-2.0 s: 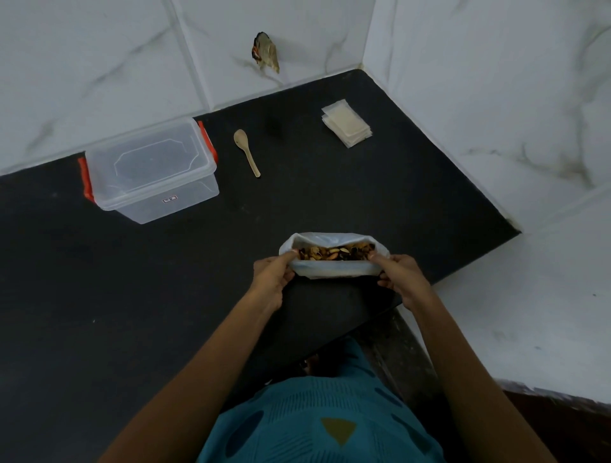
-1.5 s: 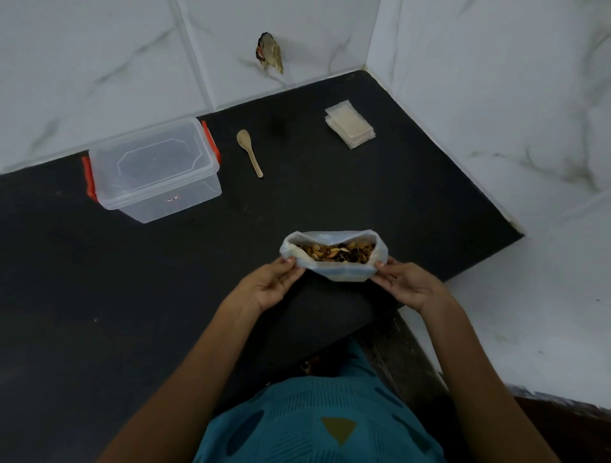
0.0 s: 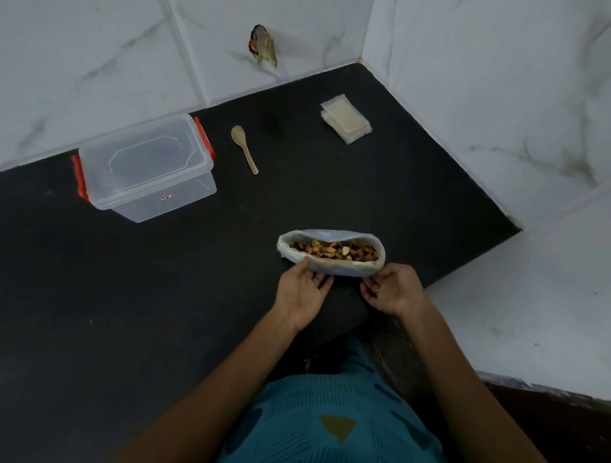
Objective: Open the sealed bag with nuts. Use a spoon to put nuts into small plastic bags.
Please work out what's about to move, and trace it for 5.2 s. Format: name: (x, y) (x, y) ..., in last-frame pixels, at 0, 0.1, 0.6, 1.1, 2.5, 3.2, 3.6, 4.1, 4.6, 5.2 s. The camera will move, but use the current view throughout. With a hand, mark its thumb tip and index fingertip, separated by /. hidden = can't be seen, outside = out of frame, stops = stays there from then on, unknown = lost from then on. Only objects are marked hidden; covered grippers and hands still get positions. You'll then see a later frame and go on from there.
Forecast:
white bag of mixed nuts: (332, 253) (333, 254) (333, 261) (335, 264) (340, 261) (345, 242) (349, 239) stops
small clear zip bag: (345, 115) (345, 115) (345, 115) (345, 115) (345, 115) (345, 115) (345, 115) (345, 115) (345, 110) (349, 100)
left hand: (312, 259)/(323, 252) (311, 254)/(320, 254) (294, 251)/(280, 239) (284, 250)/(291, 233) (312, 254)/(288, 256) (320, 235)/(321, 230) (325, 237)/(323, 233) (313, 181)/(312, 180) (338, 122)/(337, 124) (341, 114)/(339, 110)
right hand: (374, 273)/(367, 263) (382, 267)/(370, 265) (378, 256)/(382, 249) (380, 259)/(378, 248) (358, 240)/(352, 233) (367, 235)/(368, 227) (369, 229)/(368, 222) (364, 183)/(363, 180) (358, 113)/(362, 108) (366, 103)/(364, 100)

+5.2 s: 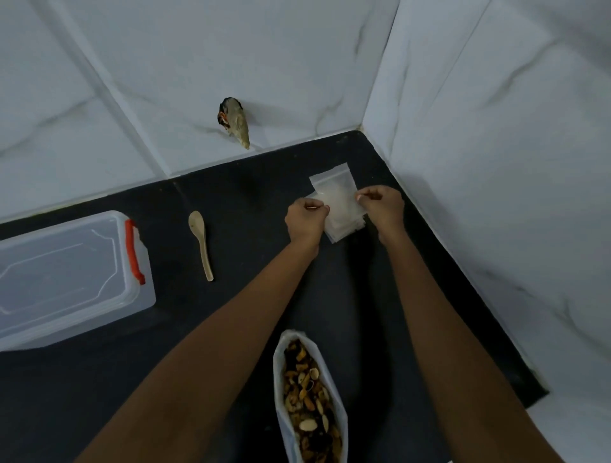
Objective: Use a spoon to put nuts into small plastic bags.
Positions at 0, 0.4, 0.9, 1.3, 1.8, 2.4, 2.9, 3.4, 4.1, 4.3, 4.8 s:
small clear zip bag: (337, 195) (307, 262) (216, 458) outside outside outside outside outside outside outside (131, 429)
left hand: (325, 209)/(322, 207) (283, 266)/(279, 258) (189, 419)/(196, 411) outside outside outside outside/(161, 458) outside/(193, 443) outside/(185, 434) outside/(183, 437) (183, 422)/(142, 386)
right hand: (358, 197)/(356, 192) (323, 281)/(325, 270) (256, 401)/(244, 393) outside outside outside (209, 462)/(201, 448) outside/(206, 425) outside outside (198, 269)/(201, 266)

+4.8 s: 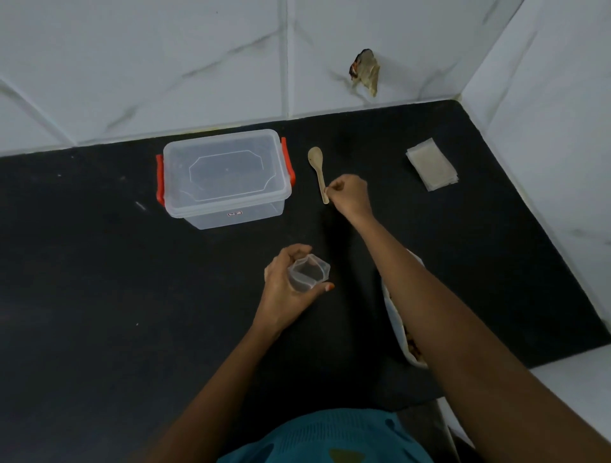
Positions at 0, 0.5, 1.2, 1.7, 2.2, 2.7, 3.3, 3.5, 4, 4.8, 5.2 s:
small clear zip bag: (309, 273) (309, 262) (365, 318) (382, 325) (388, 321) (388, 321) (392, 323) (391, 323) (390, 323) (386, 309) (396, 310)
small wooden spoon: (319, 174) (333, 176) (458, 296) (462, 333) (453, 326) (452, 320) (450, 324) (452, 323) (450, 320) (475, 327) (453, 325)
left hand: (330, 286)/(312, 249) (335, 274)/(318, 240) (389, 334)/(381, 297) (403, 338)/(399, 306) (408, 335)/(402, 301) (407, 337)/(401, 303) (413, 340)/(408, 303) (409, 341)/(405, 305) (409, 343)/(405, 308) (406, 331)/(400, 295) (417, 333)/(403, 290)
right hand: (327, 188)/(327, 187) (339, 185)/(342, 187) (482, 302)/(482, 291) (472, 337)/(466, 328) (454, 334)/(454, 321) (464, 324)/(458, 314) (475, 333)/(463, 326) (476, 331)/(468, 326) (468, 327)/(458, 320) (503, 334)/(497, 328) (471, 320)/(463, 317)

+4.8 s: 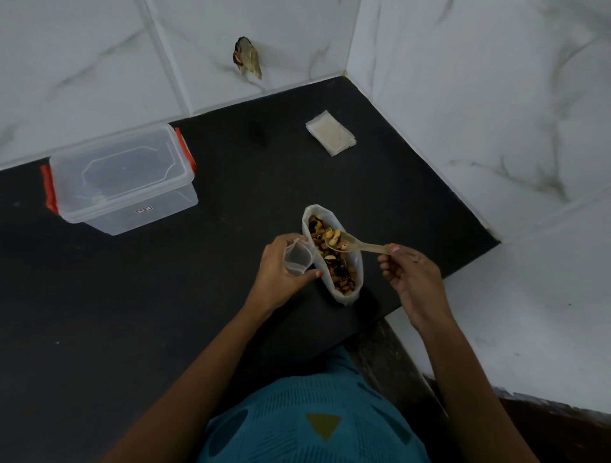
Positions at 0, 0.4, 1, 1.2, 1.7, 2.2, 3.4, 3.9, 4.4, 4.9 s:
small clear zip bag: (298, 257) (305, 254) (304, 254) (297, 252) (296, 253) (296, 259) (307, 268) (308, 269) (304, 269) (305, 261)
small wooden spoon: (368, 247) (341, 246) (320, 248) (315, 247) (325, 242) (359, 254) (365, 257) (364, 260) (372, 258) (363, 249)
left hand: (320, 271)/(307, 240) (327, 270)/(306, 235) (327, 265)/(309, 232) (324, 256)/(306, 230) (324, 261)/(305, 221) (318, 269)/(307, 241) (326, 279)/(320, 253) (326, 280)/(320, 255) (327, 282)/(318, 254) (327, 275)/(310, 240)
right hand: (391, 248)/(384, 243) (355, 239)/(349, 238) (326, 247)/(320, 239) (325, 246)/(318, 238) (335, 241)/(331, 230) (367, 260)/(363, 250) (384, 255)/(378, 253) (381, 258)/(372, 256) (396, 260)/(389, 256) (389, 245)/(378, 242)

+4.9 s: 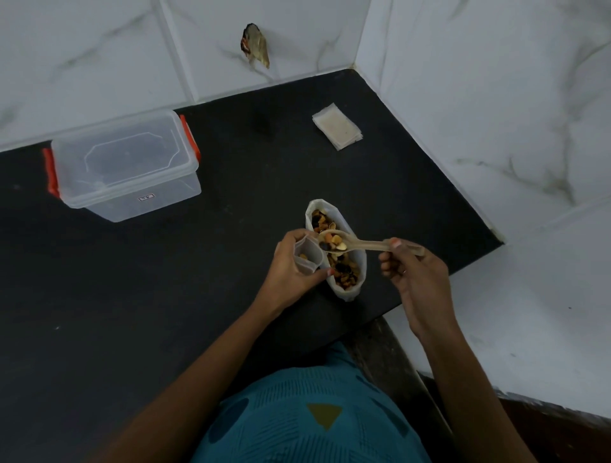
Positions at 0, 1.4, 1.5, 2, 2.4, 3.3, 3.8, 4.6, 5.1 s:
small wooden spoon: (368, 245) (370, 254) (367, 254) (366, 256) (374, 254) (343, 243) (327, 252) (329, 254) (333, 246)
left hand: (330, 270)/(314, 234) (319, 261)/(306, 233) (322, 265)/(310, 237) (327, 272)/(321, 246) (327, 271)/(318, 243) (329, 258)/(313, 227) (339, 262)/(325, 226) (329, 260)/(316, 224) (328, 253)/(319, 218)
right hand: (395, 242)/(384, 239) (383, 258)/(376, 249) (377, 263)/(373, 252) (381, 255)/(373, 253) (395, 254)/(387, 251) (358, 239)/(350, 235) (334, 254)/(326, 242) (337, 257)/(328, 245) (343, 245)/(339, 236)

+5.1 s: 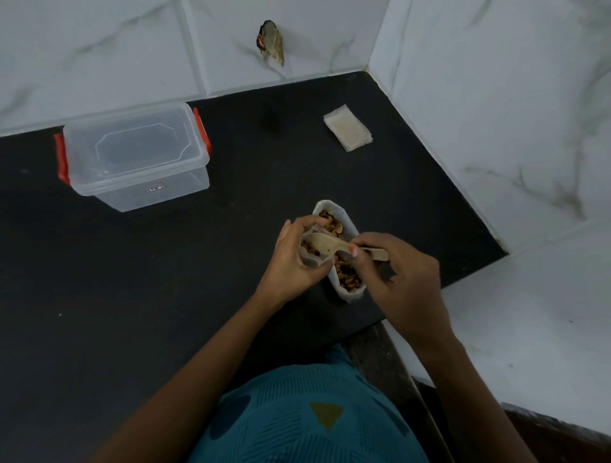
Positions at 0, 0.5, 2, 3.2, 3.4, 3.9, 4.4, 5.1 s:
small clear zip bag: (314, 247) (306, 245) (319, 245) (315, 235) (314, 238) (311, 235) (317, 236) (328, 241)
small wooden spoon: (346, 247) (360, 263) (359, 287) stops
left hand: (337, 254)/(330, 218) (326, 255)/(317, 219) (302, 213)/(313, 202) (312, 213)/(312, 201) (315, 216)/(316, 203) (311, 216)/(313, 212) (315, 221)/(318, 206) (317, 216)/(321, 210)
right hand: (355, 247)/(350, 237) (366, 272)/(363, 262) (326, 221)/(336, 208) (332, 208)/(327, 199) (325, 212)/(321, 203) (336, 211)/(331, 204) (330, 213)/(325, 205) (322, 215)/(319, 210)

